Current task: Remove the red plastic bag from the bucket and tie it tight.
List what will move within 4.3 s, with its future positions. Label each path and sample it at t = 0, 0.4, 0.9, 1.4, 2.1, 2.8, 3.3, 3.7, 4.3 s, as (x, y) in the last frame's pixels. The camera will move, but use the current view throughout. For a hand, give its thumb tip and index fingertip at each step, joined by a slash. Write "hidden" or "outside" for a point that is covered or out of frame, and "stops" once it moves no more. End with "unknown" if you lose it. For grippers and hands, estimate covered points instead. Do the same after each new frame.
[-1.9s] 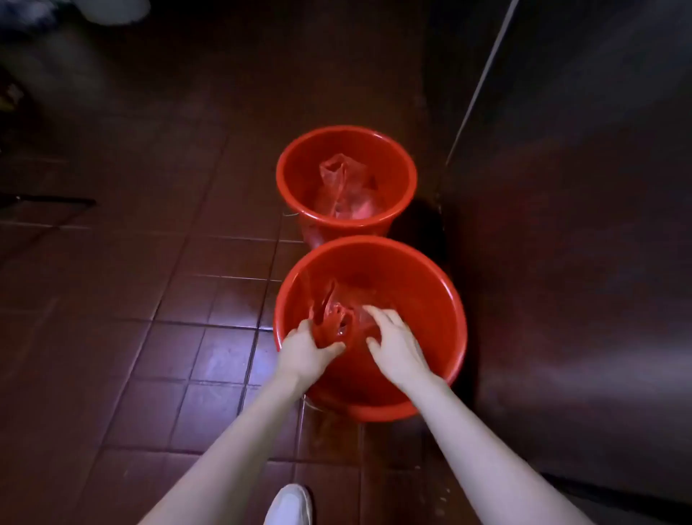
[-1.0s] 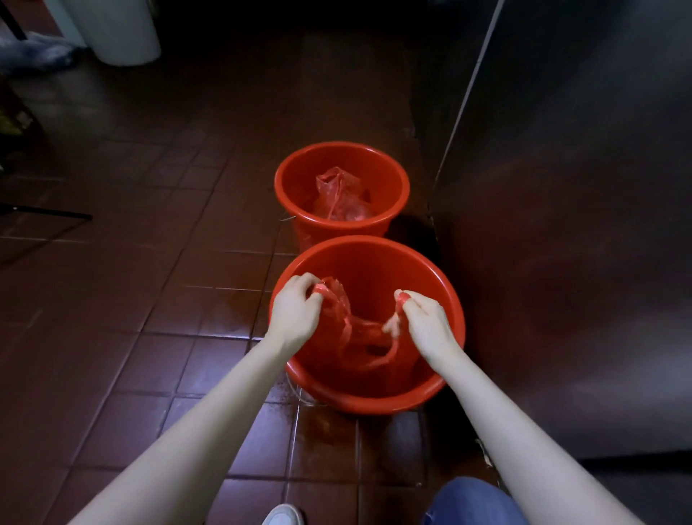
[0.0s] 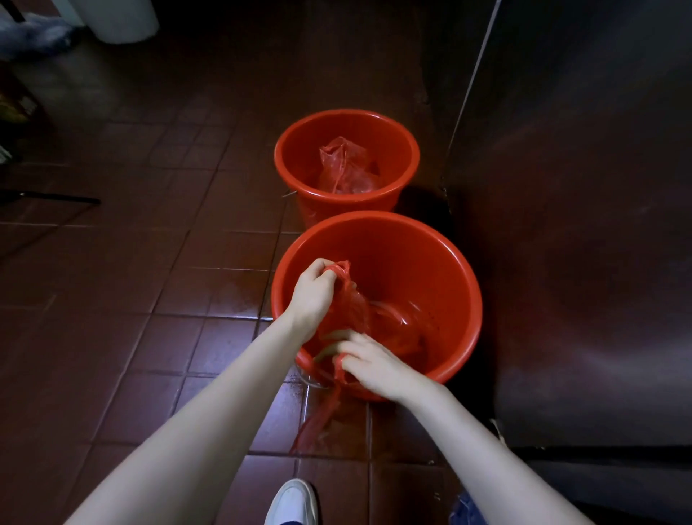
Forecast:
red plastic bag: (351, 323) (357, 335) (363, 325) (355, 324) (355, 323) (350, 329) (375, 330) (370, 333) (367, 334)
left hand: (333, 272)/(343, 273) (328, 292)/(340, 297) (364, 298)/(368, 282) (352, 298)/(356, 287) (350, 276)/(362, 286) (351, 284)/(362, 298) (377, 304)/(362, 304) (362, 306)/(356, 299) (350, 291)/(339, 291)
right hand: (336, 356)/(317, 357) (395, 292)/(390, 300) (368, 281)/(359, 279) (356, 298)/(351, 300) (373, 299)/(360, 285) (353, 306)/(344, 293) (368, 289)/(363, 287) (367, 310)/(369, 313) (363, 320)/(364, 301)

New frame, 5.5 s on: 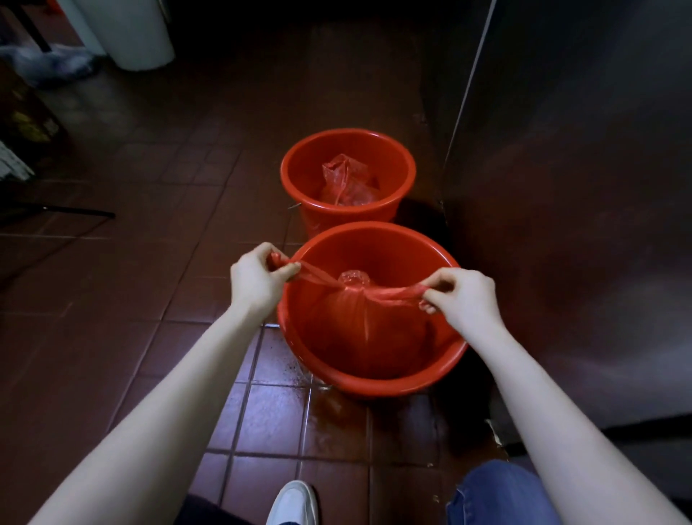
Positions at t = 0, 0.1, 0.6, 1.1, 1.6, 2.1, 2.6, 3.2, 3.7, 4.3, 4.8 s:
red plastic bag: (359, 319) (362, 318) (365, 332) (223, 288) stops
red plastic bag: (349, 182) (349, 182) (349, 182) (349, 182) (349, 182) (349, 182) (349, 182) (349, 182) (378, 362) (363, 365) (372, 370)
red bucket: (373, 308) (373, 308) (373, 308) (372, 308) (263, 290) (219, 256) (200, 256) (206, 270) stops
red bucket: (348, 176) (348, 176) (348, 176) (348, 176) (348, 176) (334, 181) (344, 204) (392, 313) (385, 355) stops
left hand: (297, 266)/(283, 270) (280, 264)/(268, 270) (339, 303)/(333, 290) (372, 364)/(380, 335) (314, 341)/(316, 316) (263, 293)/(267, 276) (250, 289)/(256, 271) (343, 360)/(335, 358) (367, 358)/(358, 313) (335, 305)/(333, 309) (379, 316)/(390, 314)
right hand: (429, 298)/(422, 294) (444, 304)/(437, 298) (398, 306)/(387, 294) (431, 349)/(452, 317) (341, 331)/(333, 309) (341, 228)/(347, 196) (343, 245)/(340, 231) (373, 408)/(362, 378) (395, 356)/(391, 335) (382, 337)/(382, 334) (386, 321)/(372, 309)

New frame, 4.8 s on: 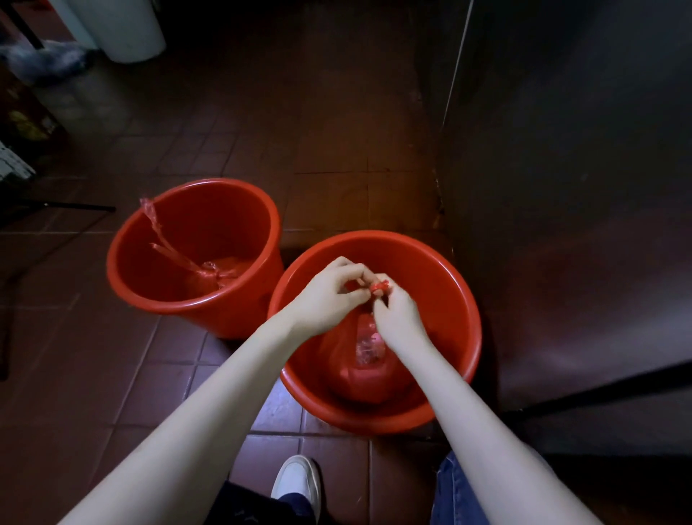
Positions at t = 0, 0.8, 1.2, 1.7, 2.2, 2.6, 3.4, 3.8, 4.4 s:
red plastic bag: (365, 346) (366, 354) (373, 359) (375, 363) (365, 352) (365, 337) (361, 361) (366, 361) (375, 332)
left hand: (365, 291)/(375, 289) (349, 312)/(350, 306) (376, 331)/(371, 329) (362, 324)/(372, 315) (357, 299)/(356, 287) (302, 274)/(305, 265) (286, 339)/(295, 304) (276, 356)/(284, 325) (306, 343)/(299, 288)
right hand: (374, 297)/(360, 286) (372, 299)/(368, 317) (383, 302)/(375, 312) (373, 327)/(368, 322) (378, 300)/(368, 308) (411, 288)/(405, 313) (361, 345)/(358, 326) (364, 344)/(349, 341) (362, 308)/(371, 286)

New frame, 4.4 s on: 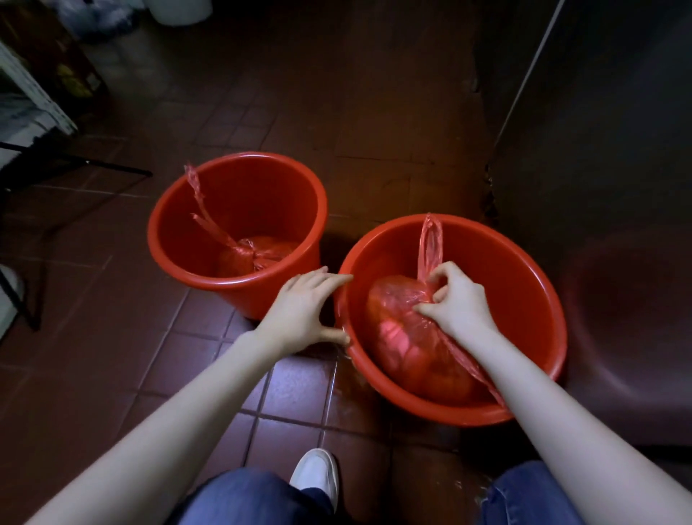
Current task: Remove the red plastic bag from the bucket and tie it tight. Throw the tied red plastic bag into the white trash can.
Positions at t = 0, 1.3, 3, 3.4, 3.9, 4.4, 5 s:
red plastic bag: (254, 255) (263, 342) hidden hidden hidden hidden outside
red plastic bag: (419, 336) (404, 336) hidden hidden hidden hidden outside
left hand: (353, 341)/(348, 280) (242, 347)/(252, 326) unknown
right hand: (415, 310)/(427, 288) (407, 341)/(414, 324) unknown

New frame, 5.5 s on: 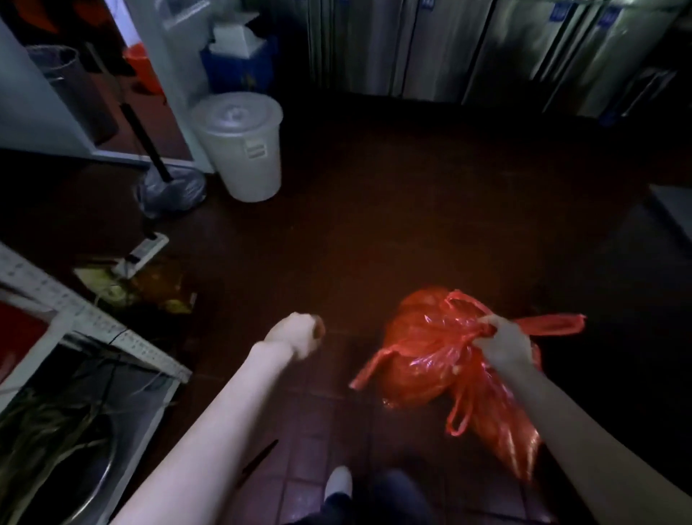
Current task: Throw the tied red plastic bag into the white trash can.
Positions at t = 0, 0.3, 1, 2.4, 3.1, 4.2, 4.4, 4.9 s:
red plastic bag: (424, 346) (416, 239) (362, 117) (290, 65) (274, 57) (232, 74) hidden hidden
red plastic bag: (500, 417) (469, 277) (401, 131) (312, 62) (294, 50) hidden hidden hidden
white trash can lid: (236, 114) (236, 114) (236, 114) (237, 104) (230, 118) (209, 104) (223, 104) (233, 106)
left hand: (319, 337)/(322, 337) (348, 232)/(351, 231) (306, 130)/(307, 133) (242, 92)/(238, 94) (228, 111)/(225, 111) (212, 107)/(207, 105) (224, 108)/(221, 105) (237, 113)/(235, 110)
right hand: (474, 343)/(471, 325) (454, 229)/(452, 217) (384, 110)/(380, 101) (306, 59)/(301, 56) (289, 50)/(284, 48) (236, 71)/(233, 74) (248, 77)/(244, 75) (260, 95)/(261, 95)

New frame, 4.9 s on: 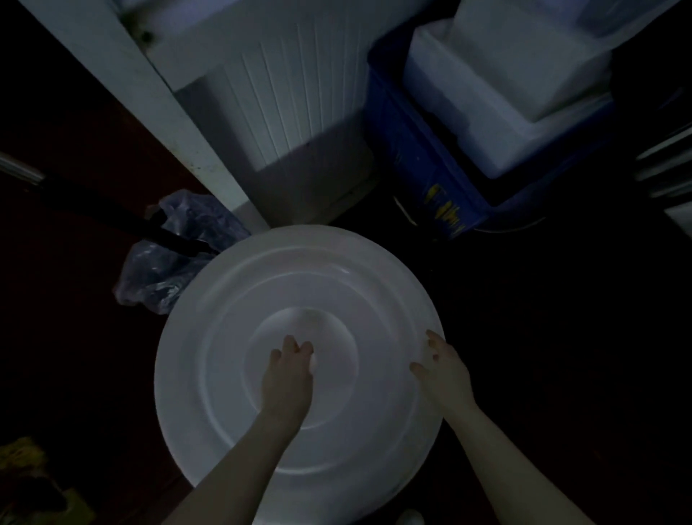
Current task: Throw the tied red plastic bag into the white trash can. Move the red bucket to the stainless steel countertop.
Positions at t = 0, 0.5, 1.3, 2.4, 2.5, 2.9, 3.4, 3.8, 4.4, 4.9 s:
white trash can lid: (301, 373) (304, 382) outside hidden hidden hidden hidden hidden hidden hidden
left hand: (301, 390)/(307, 367) (315, 364)/(311, 335) outside unknown
right hand: (413, 364)/(429, 332) (409, 359)/(410, 334) outside unknown

